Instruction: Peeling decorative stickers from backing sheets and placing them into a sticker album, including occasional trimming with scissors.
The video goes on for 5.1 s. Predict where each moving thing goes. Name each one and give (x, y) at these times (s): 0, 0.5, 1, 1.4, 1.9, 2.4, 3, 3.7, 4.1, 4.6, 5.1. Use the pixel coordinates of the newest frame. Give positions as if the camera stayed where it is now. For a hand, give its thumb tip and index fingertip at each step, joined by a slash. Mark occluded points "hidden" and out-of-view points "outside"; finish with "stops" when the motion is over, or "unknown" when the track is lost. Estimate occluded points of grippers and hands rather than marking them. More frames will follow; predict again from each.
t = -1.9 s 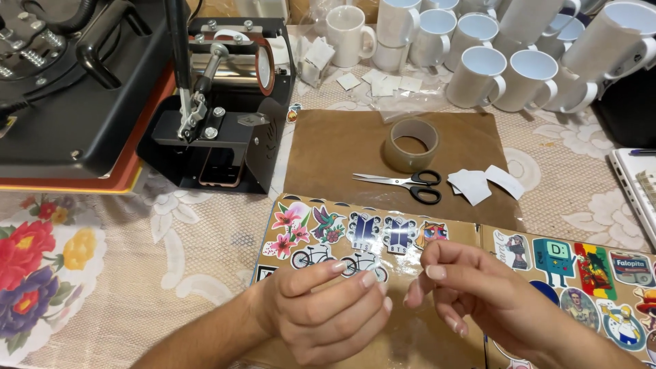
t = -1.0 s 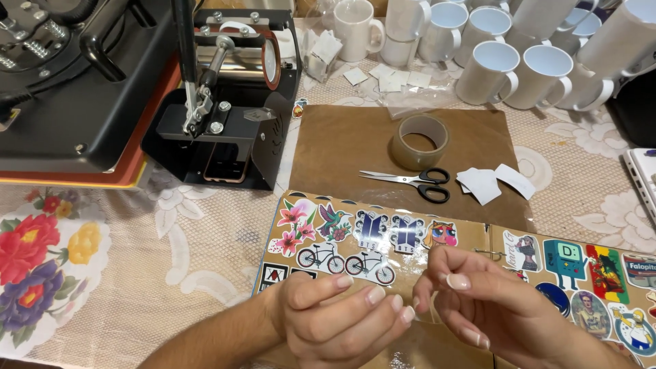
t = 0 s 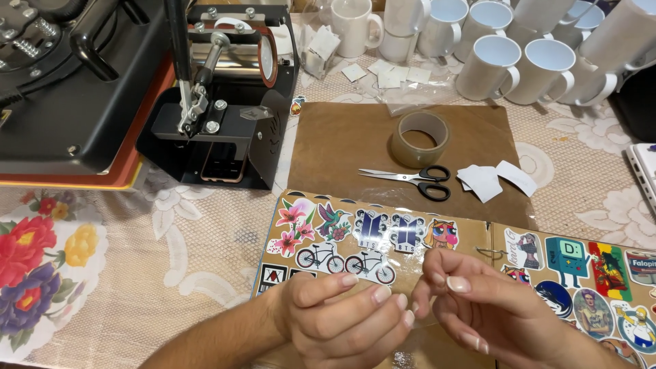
strip of clear tape: (412, 302) (411, 299) (406, 306) (411, 302) (418, 288) (417, 285) (425, 301) (447, 280) (442, 278) (434, 262) (419, 265)
left hand: (387, 333)/(407, 317) (381, 316)/(389, 312) (379, 324)/(390, 323) (384, 318)/(387, 310) (388, 289)/(384, 234) (401, 282)/(399, 267) (384, 290)/(400, 284) (438, 296)/(435, 286) (430, 285)/(434, 269) (416, 270)/(419, 261) (400, 271)/(401, 260)
right hand: (450, 282)/(448, 288) (428, 300)/(439, 300) (430, 301)/(409, 284) (434, 305)/(428, 302) (435, 314)/(443, 286) (468, 304)/(444, 303) (470, 315)/(471, 300) (475, 293)/(468, 276) (460, 285)/(460, 282) (464, 271)/(446, 252) (439, 184)/(428, 164)

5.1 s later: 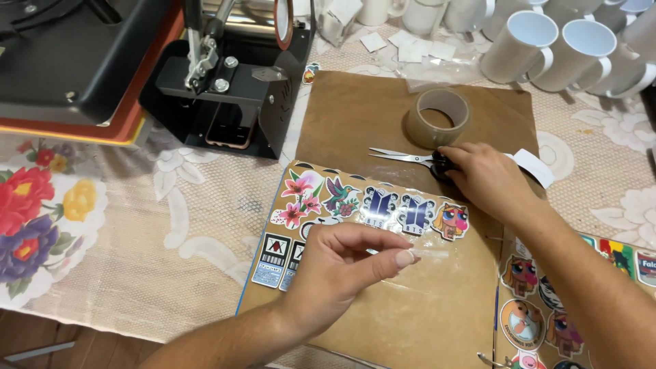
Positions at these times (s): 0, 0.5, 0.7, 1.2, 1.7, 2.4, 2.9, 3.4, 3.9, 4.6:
black-handled scissors: (427, 161) (424, 157) (420, 155) (421, 157) (474, 284) (462, 290) (472, 270) (474, 269) (455, 304) (426, 283)
strip of clear tape: (430, 254) (429, 257) (425, 267) (425, 263) (429, 241) (444, 249) (421, 250) (439, 226) hidden hidden
left hand: (410, 258)/(410, 247) (410, 263)/(405, 253) (413, 276)/(405, 268) (408, 271)/(402, 260) (407, 251)/(403, 239) (425, 258)/(427, 246) (417, 274)/(396, 225) (431, 242)/(429, 222) (401, 253)/(383, 205) (369, 259)/(343, 209)
right hand: (451, 172)/(441, 150) (449, 165)/(424, 149) (447, 160)/(418, 148) (443, 168)/(417, 153) (445, 336)/(453, 282) (422, 319)/(440, 294) (432, 289)/(453, 273) (459, 263)/(469, 261) (469, 332)/(437, 298) (527, 171)/(521, 182)

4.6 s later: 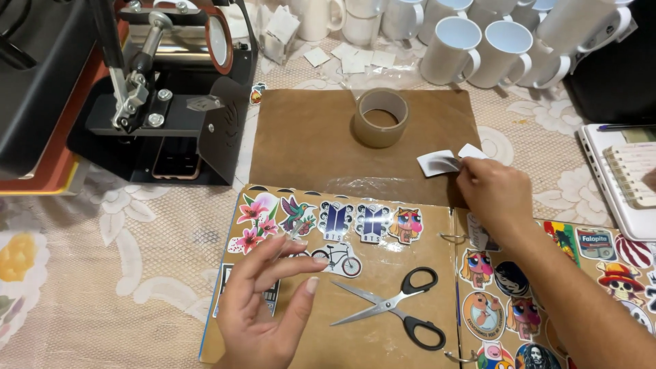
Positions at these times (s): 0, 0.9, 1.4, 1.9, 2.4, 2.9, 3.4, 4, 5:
black-handled scissors: (391, 305) (391, 305) (391, 305) (391, 305) (391, 305) (369, 310) (406, 309) (380, 163) (406, 166)
strip of clear tape: hidden hidden hidden hidden hidden hidden hidden (341, 199) (322, 211)
orange and black rectangular sticker: (450, 162) (419, 347) (418, 349) (380, 290) (323, 304) (270, 289) (281, 287) (290, 320) (275, 336)
left hand: (312, 284)/(278, 238) outside/(412, 349) outside/(414, 348) (357, 292)/(309, 213) (305, 307)/(282, 239) (256, 272)/(252, 222) (277, 266)/(276, 243) (299, 288)/(321, 205) (292, 306)/(307, 217)
right hand: (469, 168)/(466, 178) (429, 314)/(419, 312) (436, 321)/(422, 319) (402, 276)/(405, 277) (352, 281)/(344, 249) (375, 333)/(364, 282) (391, 317)/(379, 303) (412, 174)/(383, 158) (307, 292)/(306, 281)

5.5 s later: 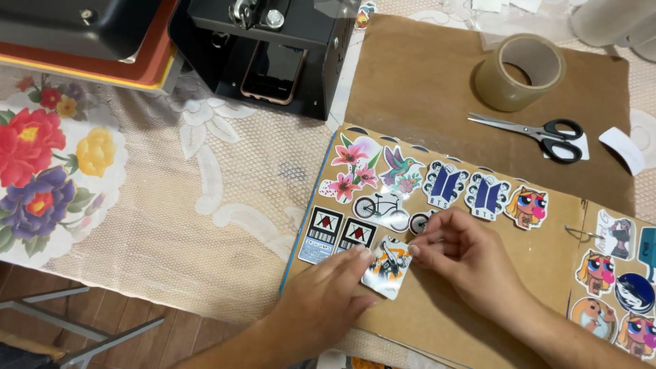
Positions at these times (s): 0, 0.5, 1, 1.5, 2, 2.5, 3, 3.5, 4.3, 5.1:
black-handled scissors: (538, 134) (538, 134) (538, 134) (538, 134) (530, 127) (532, 128) (615, 258) (643, 274) (570, 305) (573, 301)
strip of clear tape: hidden hidden hidden hidden hidden hidden (524, 257) (529, 267) (559, 267) (562, 260)
orange and black rectangular sticker: (387, 268) (391, 263) (391, 258) (393, 264) (443, 271) stops
left hand: (374, 299)/(365, 258) (391, 321)/(384, 260) (394, 333)/(403, 283) (393, 326)/(396, 254) (458, 293)/(466, 245) (463, 270)/(466, 245) (497, 275)/(508, 249) (518, 291)/(475, 196) (541, 274)/(538, 262) (522, 260)/(534, 249)
right hand: (413, 255)/(426, 238) (411, 241)/(419, 238) (413, 244)/(422, 246) (443, 241)/(454, 221) (564, 154)/(534, 122) (550, 150)/(538, 122) (541, 278)/(564, 271) (553, 283)/(583, 288) (516, 361)/(535, 329) (513, 324)/(523, 294)

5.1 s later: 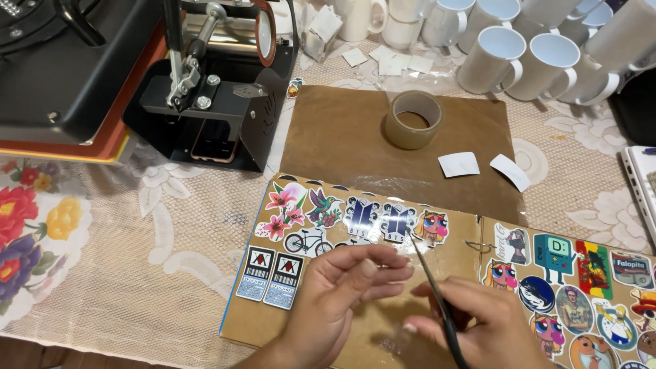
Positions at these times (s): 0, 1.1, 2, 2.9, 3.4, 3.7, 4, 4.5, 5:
black-handled scissors: (440, 297) (562, 260) (563, 214) stops
orange and black rectangular sticker: (458, 164) (458, 164) (444, 162) (428, 315) (426, 316) (413, 283) (397, 266) (395, 271) (346, 295)
left hand: (375, 263)/(395, 255) (327, 261)/(322, 236) (299, 267)/(287, 239) (402, 341)/(421, 315) (410, 345)/(419, 335) (395, 294)/(335, 217) (382, 280)/(323, 197) (317, 324)/(260, 297) outside/(337, 311)
right hand: (405, 327)/(414, 300) (568, 284)/(536, 246) (464, 169)/(459, 164) (464, 314)/(444, 307) (464, 319)/(439, 312) (428, 286)/(435, 279) (403, 287)/(415, 282) (408, 253)/(399, 217) (353, 281)/(352, 263)

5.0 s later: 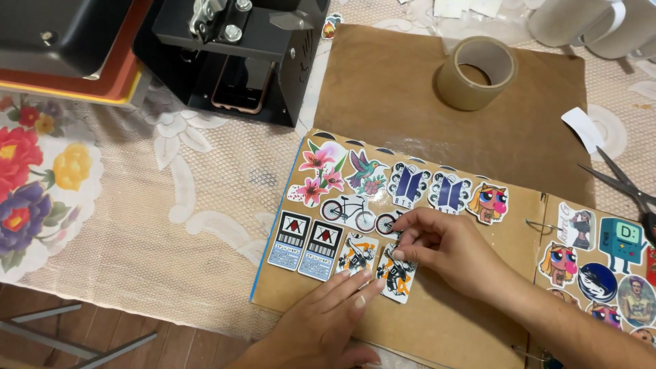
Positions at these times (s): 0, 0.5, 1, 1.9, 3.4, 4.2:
black-handled scissors: (632, 192) (632, 192) (632, 192) (629, 192) (522, 310) (518, 284)
strip of clear tape: hidden hidden hidden hidden (482, 246) (478, 215)
left hand: (380, 357)/(380, 286) (379, 361)/(378, 295) (382, 361)/(377, 296) (388, 261)/(396, 247) (468, 256)/(479, 246) (478, 248)/(475, 220)
right hand: (395, 255)/(395, 235) (389, 256)/(395, 247) (391, 262)/(396, 213) outside/(635, 190) (521, 339)/(510, 318) (536, 294)/(542, 280)

